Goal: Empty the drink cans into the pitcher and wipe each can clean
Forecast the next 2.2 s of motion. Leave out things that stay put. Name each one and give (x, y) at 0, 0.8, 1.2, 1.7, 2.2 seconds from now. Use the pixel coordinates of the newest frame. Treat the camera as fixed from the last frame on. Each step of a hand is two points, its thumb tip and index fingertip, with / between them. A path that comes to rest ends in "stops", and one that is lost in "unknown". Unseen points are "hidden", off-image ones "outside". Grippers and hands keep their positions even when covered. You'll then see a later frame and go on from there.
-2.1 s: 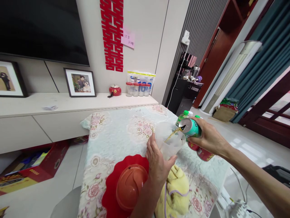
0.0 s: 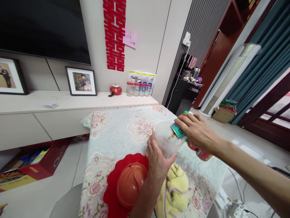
green drink can: (181, 128) (180, 128) (179, 128) (177, 127) (174, 127)
right hand: (189, 129)/(175, 122) (187, 127)/(174, 124) (181, 126)/(173, 124) (178, 124)/(171, 123) (182, 130)/(168, 121)

